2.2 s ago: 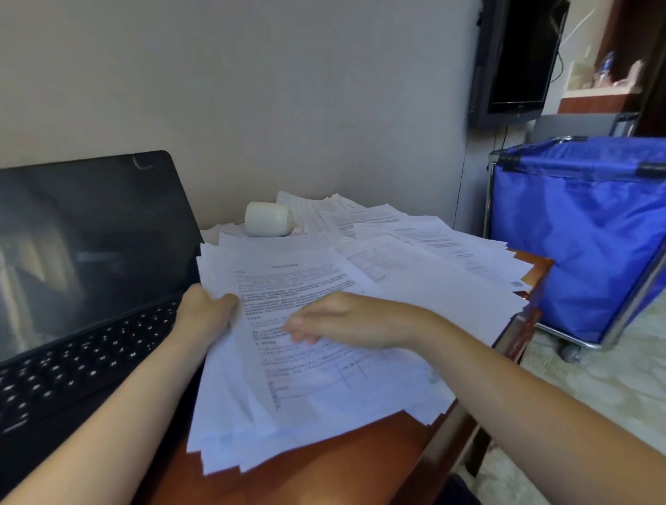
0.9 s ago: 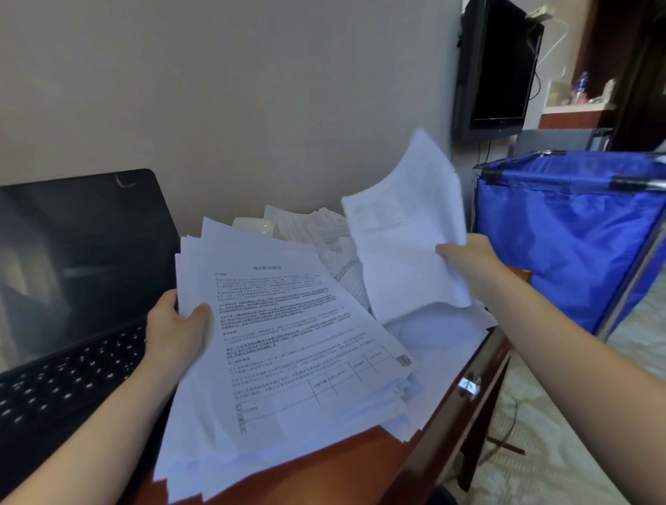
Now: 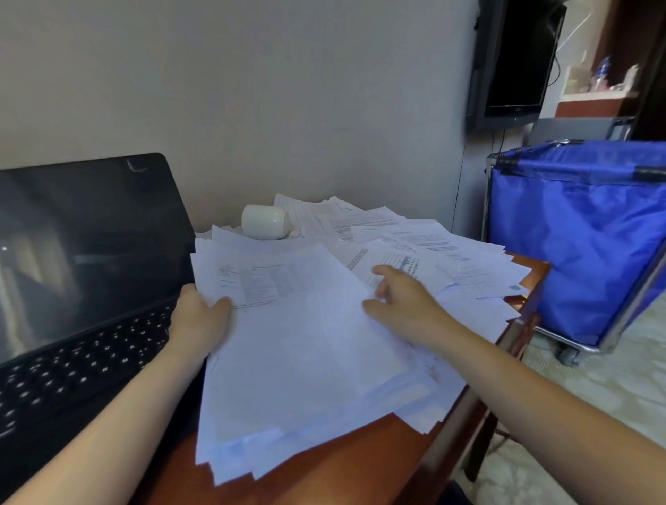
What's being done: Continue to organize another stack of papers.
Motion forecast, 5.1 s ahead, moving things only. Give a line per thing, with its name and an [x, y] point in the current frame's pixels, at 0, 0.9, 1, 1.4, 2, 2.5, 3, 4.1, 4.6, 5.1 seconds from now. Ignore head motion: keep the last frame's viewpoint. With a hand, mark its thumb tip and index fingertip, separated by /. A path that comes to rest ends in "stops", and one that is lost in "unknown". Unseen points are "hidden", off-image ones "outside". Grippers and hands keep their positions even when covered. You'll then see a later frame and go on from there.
thick stack of papers: [307, 359] [307, 354] [306, 354] [294, 352] [287, 347] [302, 400] [306, 400] [314, 380] [305, 365] [301, 359]
white sheet with small table: [307, 338] [305, 338] [305, 338] [295, 336] [291, 330] [224, 279] [230, 283] [231, 282] hidden hidden
sheets with blue table and red seal: [401, 273] [379, 246] [387, 248] [444, 232] [432, 229] [333, 330] [337, 321] [347, 333] [308, 340] [303, 334]
left hand: [222, 297]/[209, 291] [224, 293]/[211, 282] [221, 292]/[213, 281] [212, 293]/[203, 282] [215, 292]/[211, 278] [230, 293]/[241, 305] [240, 301]/[243, 291] [227, 293]/[228, 294] [231, 291]/[231, 291] [226, 286]/[225, 285]
right hand: [363, 299]/[368, 268] [380, 283]/[379, 280] [384, 282]/[386, 278] [458, 258]/[465, 252] [448, 259]/[449, 255] [365, 295]/[361, 281] [404, 265]/[408, 264] [400, 269]/[380, 249] [419, 271]/[433, 269] [410, 255]/[423, 245]

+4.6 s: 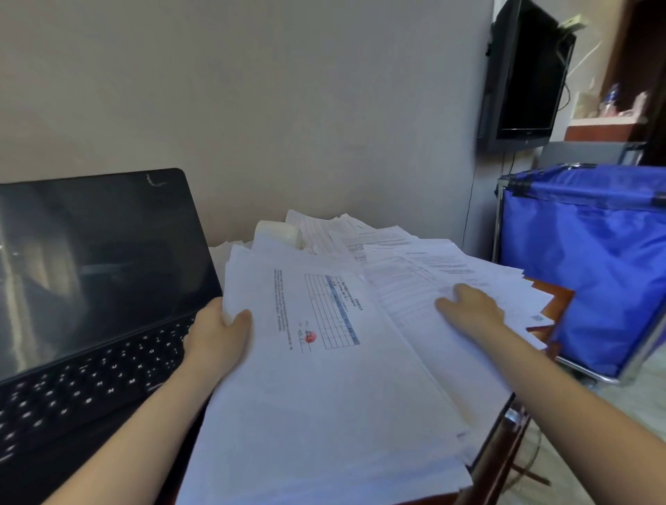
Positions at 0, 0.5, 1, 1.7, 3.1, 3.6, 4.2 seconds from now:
thick stack of papers: [317, 390] [313, 383] [311, 382] [307, 377] [321, 371] [361, 219] [410, 241]
sheets with blue table and red seal: [323, 364] [316, 358] [314, 362] [307, 356] hidden hidden hidden
sheets with long column tables: [416, 297] [409, 287] [412, 275] [462, 246] [321, 366] [365, 233] [412, 265]
left hand: [244, 309]/[244, 308] [239, 304]/[238, 303] [237, 304]/[240, 304] [226, 309]/[229, 306] [271, 309]/[268, 285] [282, 187]/[245, 129] [335, 82]/[264, 84]
right hand: [437, 294]/[450, 292] [428, 278]/[441, 267] [420, 289]/[455, 264] [465, 280]/[471, 280] [355, 321]/[371, 280] [432, 172]/[439, 140] [495, 126]/[495, 93]

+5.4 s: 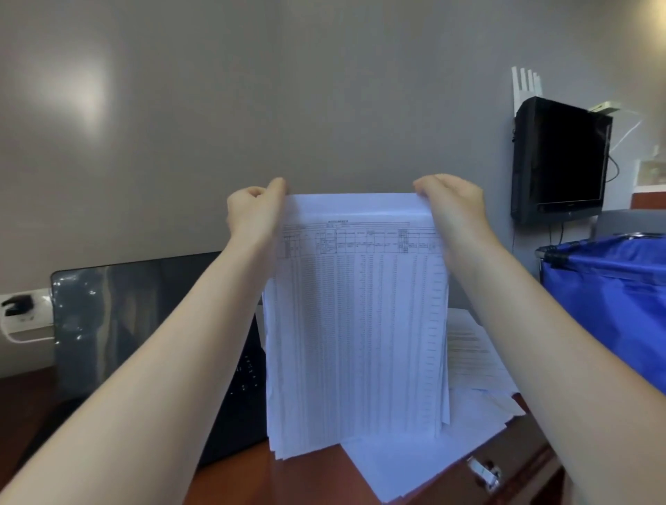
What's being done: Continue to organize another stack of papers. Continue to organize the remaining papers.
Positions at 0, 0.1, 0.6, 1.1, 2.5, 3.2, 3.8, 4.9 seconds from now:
thick stack of papers: [356, 323] [357, 324] [354, 326] [352, 329] [337, 340] [177, 452] [218, 362] [218, 362]
sheets with long column tables: [356, 333] [357, 335] [354, 330] [352, 333] [337, 340] [177, 446] [218, 362] [218, 362]
left hand: [284, 192]/[265, 198] [283, 196]/[264, 208] [284, 199]/[293, 202] [286, 210]/[292, 215] [297, 325]/[295, 321] [137, 416]/[132, 424] [221, 390]/[214, 363] [322, 356]/[318, 359]
right hand: [413, 187]/[417, 188] [411, 192]/[430, 204] [401, 203]/[404, 212] [404, 207]/[409, 214] [381, 311]/[367, 312] [248, 389]/[238, 386] [287, 376]/[293, 366] [342, 345]/[345, 330]

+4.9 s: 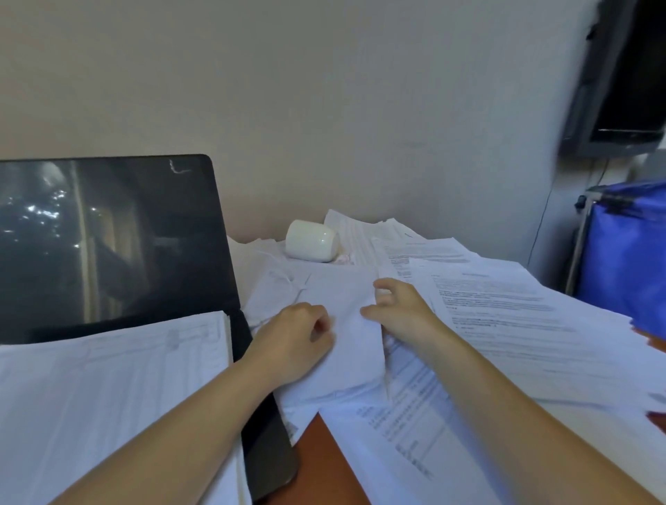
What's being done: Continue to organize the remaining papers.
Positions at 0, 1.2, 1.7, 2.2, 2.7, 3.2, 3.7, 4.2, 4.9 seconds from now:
thin stack of white papers: [333, 328] [279, 214] [278, 214] [280, 219] [320, 259] [323, 274] [330, 293] [330, 308] [318, 287]
table sheets with round stamp: hidden [331, 359] [331, 359] [390, 294] [426, 262] [469, 236] [481, 219] [338, 300] [319, 278]
dense table sheet with red corner stamp: hidden hidden hidden hidden [422, 341] [422, 341] [422, 341] [434, 300] [448, 252]
left hand: [333, 327]/[327, 330] [247, 257]/[241, 236] [245, 262]/[245, 243] [248, 266]/[251, 243] [271, 277]/[272, 256] [266, 289]/[275, 282] [279, 294]/[286, 291] [293, 287]/[293, 292] [270, 284]/[274, 270]
right hand: [362, 309]/[366, 286] [386, 310]/[378, 317] [352, 320]/[372, 321] [452, 273]/[450, 288] [470, 273]/[470, 274] [522, 278]/[512, 274] [519, 285]/[505, 278] [401, 284]/[394, 292] [486, 270]/[479, 272]

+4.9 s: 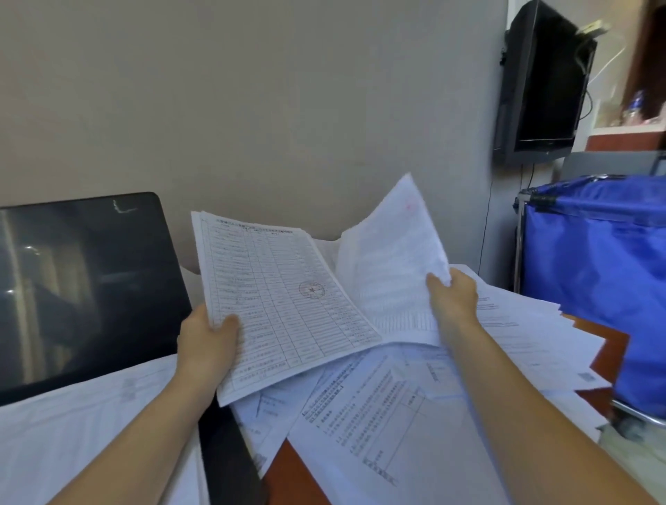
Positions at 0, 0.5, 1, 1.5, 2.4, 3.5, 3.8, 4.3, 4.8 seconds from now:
thin stack of white papers: [276, 312] [300, 333] [303, 352] [307, 333] [305, 355] [317, 324] [322, 352] [316, 355] [285, 304]
table sheets with round stamp: [279, 302] [302, 328] [307, 362] hidden hidden hidden hidden hidden hidden
dense table sheet with red corner stamp: [393, 266] [446, 234] [336, 275] [312, 327] [309, 348] hidden hidden hidden hidden
printed text sheets with QR code: [510, 338] [510, 338] [510, 338] [510, 338] [357, 311] [320, 315] [327, 339] [315, 350] [273, 306]
left hand: [229, 314]/[233, 299] [250, 325]/[252, 317] [251, 320]/[261, 328] [252, 330]/[258, 319] [264, 332]/[270, 328] [245, 309]/[258, 301] [243, 310]/[249, 337] [260, 341]/[270, 328] [218, 300]/[229, 296]
right hand: [433, 277]/[428, 279] [470, 274]/[467, 264] [384, 287]/[376, 283] [363, 311]/[372, 298] [370, 292]/[372, 296] [392, 302]/[384, 306] [380, 302]/[372, 297] [386, 310]/[381, 319] [379, 347]/[396, 323]

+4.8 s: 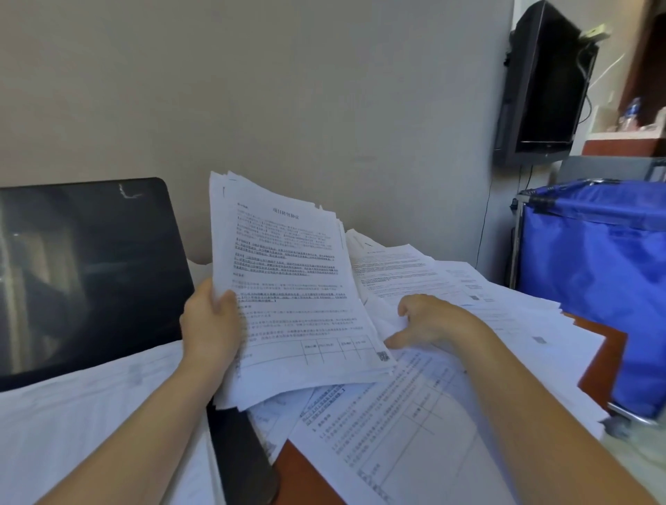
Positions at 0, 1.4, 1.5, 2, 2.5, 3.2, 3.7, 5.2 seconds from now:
thin stack of white papers: [291, 297] [301, 331] [310, 342] [314, 346] [305, 328] [311, 333] [310, 331] [326, 355]
printed text sheets with QR code: [295, 295] [308, 326] [316, 339] hidden hidden hidden hidden hidden
printed text sheet with QR code: [395, 427] [445, 242] [413, 251] [327, 340] [312, 327] [322, 328] [322, 323] hidden
printed text sheet: [401, 273] [401, 273] [401, 273] [401, 273] [401, 273] [411, 279] [429, 241] [334, 358]
left hand: [224, 291]/[235, 287] [237, 310]/[251, 313] [246, 313]/[256, 323] [262, 319]/[267, 318] [251, 307]/[254, 302] [262, 307]/[266, 302] [257, 304]/[261, 299] [282, 333]/[288, 315]
right hand: [383, 341]/[399, 318] [487, 279]/[474, 271] [457, 278]/[442, 277] [370, 309]/[367, 312] [420, 314]/[419, 289] [439, 292]/[475, 284] [489, 263]/[480, 264] [414, 364]/[403, 355]

